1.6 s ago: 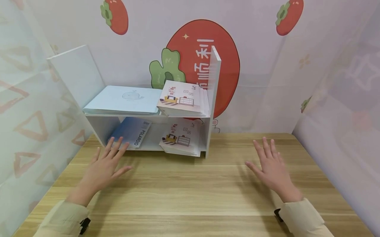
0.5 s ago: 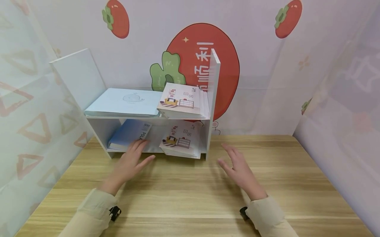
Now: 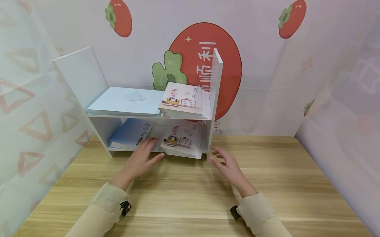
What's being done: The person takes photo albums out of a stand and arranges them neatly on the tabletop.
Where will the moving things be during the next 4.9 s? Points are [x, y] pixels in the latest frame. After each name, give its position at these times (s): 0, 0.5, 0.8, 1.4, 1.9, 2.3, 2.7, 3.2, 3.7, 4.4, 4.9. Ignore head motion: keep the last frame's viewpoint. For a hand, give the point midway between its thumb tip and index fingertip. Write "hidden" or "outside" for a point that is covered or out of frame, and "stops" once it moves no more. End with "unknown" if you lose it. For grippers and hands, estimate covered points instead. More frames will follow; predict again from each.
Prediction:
stack of pink illustrated albums: [182, 140] [182, 140] [182, 139] [182, 138] [182, 139] [182, 140] [182, 142] [182, 143] [181, 143] [179, 143] [176, 146]
left hand: [160, 147] [164, 143] [164, 140] [168, 141] [168, 143] [166, 147] [166, 151] [166, 153] [165, 155] [161, 156] [158, 159]
right hand: [211, 153] [203, 152] [199, 152] [197, 149] [196, 150] [196, 152] [197, 153] [198, 155] [198, 156] [195, 158] [192, 160]

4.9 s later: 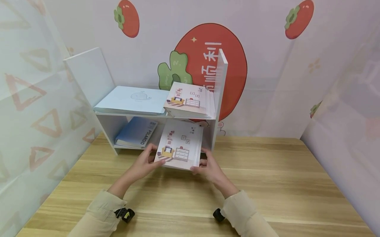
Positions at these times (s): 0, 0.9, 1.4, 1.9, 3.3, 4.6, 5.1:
stack of pink illustrated albums: [180, 145] [170, 148] [163, 150] [155, 152] [133, 158] [117, 171] [116, 175]
left hand: [162, 157] [151, 162] [143, 165] [134, 166] [107, 174] [87, 187] unknown
right hand: [196, 159] [187, 163] [179, 165] [171, 167] [148, 173] [130, 187] [129, 190]

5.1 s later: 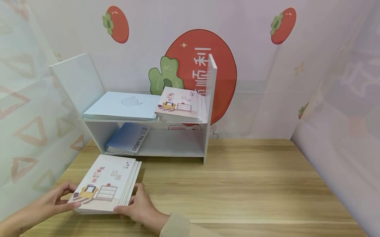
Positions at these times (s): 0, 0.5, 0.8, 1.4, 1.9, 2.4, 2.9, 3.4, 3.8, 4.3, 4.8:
stack of pink illustrated albums: [107, 183] [108, 185] [109, 186] [109, 187] [109, 188] [110, 191] stops
right hand: [121, 197] [121, 199] [121, 200] [121, 201] [126, 202] [126, 205] [139, 185] [148, 157] [146, 149] [140, 148] [134, 151]

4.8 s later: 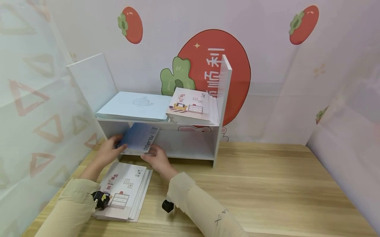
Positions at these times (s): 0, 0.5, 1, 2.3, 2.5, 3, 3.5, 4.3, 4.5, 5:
blue Polaroid album: [139, 139] [139, 143] [138, 143] [141, 145] [143, 144] [147, 142] [147, 143] [153, 149] [155, 150] [159, 153]
left hand: [123, 141] [121, 145] [121, 147] [125, 152] [126, 152] [130, 153] [131, 155] [135, 161] [137, 162] [141, 166]
right hand: [144, 151] [144, 155] [149, 153] [155, 154] [158, 154] [162, 151] [163, 151] [169, 156] [171, 157] [176, 162]

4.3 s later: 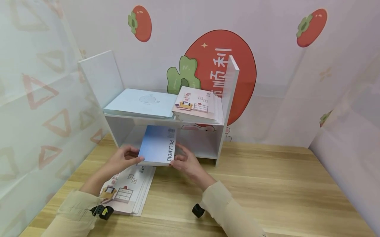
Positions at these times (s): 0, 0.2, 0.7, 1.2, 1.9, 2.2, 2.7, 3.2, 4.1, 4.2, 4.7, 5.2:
blue Polaroid album: [157, 145] [160, 146] [164, 150] [164, 155] [167, 164] [167, 169] [167, 175] [167, 178] [167, 182] [167, 182] [167, 185] [168, 186]
left hand: [140, 157] [142, 158] [146, 162] [146, 167] [148, 177] [148, 181] [148, 188] [148, 192] [150, 196] stops
right hand: [173, 153] [175, 155] [180, 159] [181, 164] [182, 174] [183, 178] [183, 185] [181, 188] [182, 191] [182, 192] [182, 196] [184, 199]

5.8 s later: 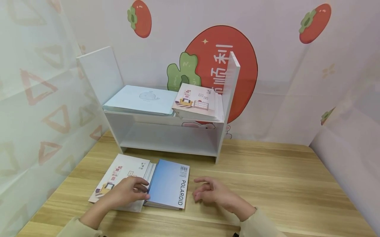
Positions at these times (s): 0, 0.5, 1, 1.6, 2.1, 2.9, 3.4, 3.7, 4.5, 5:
left hand: [149, 193] [150, 178] [153, 154] [162, 128] [167, 116] [175, 110] [176, 110] [174, 110] [174, 114] [174, 116]
right hand: [195, 189] [210, 171] [221, 150] [227, 125] [222, 119] [216, 119] [214, 120] [214, 121] [212, 124] [213, 124]

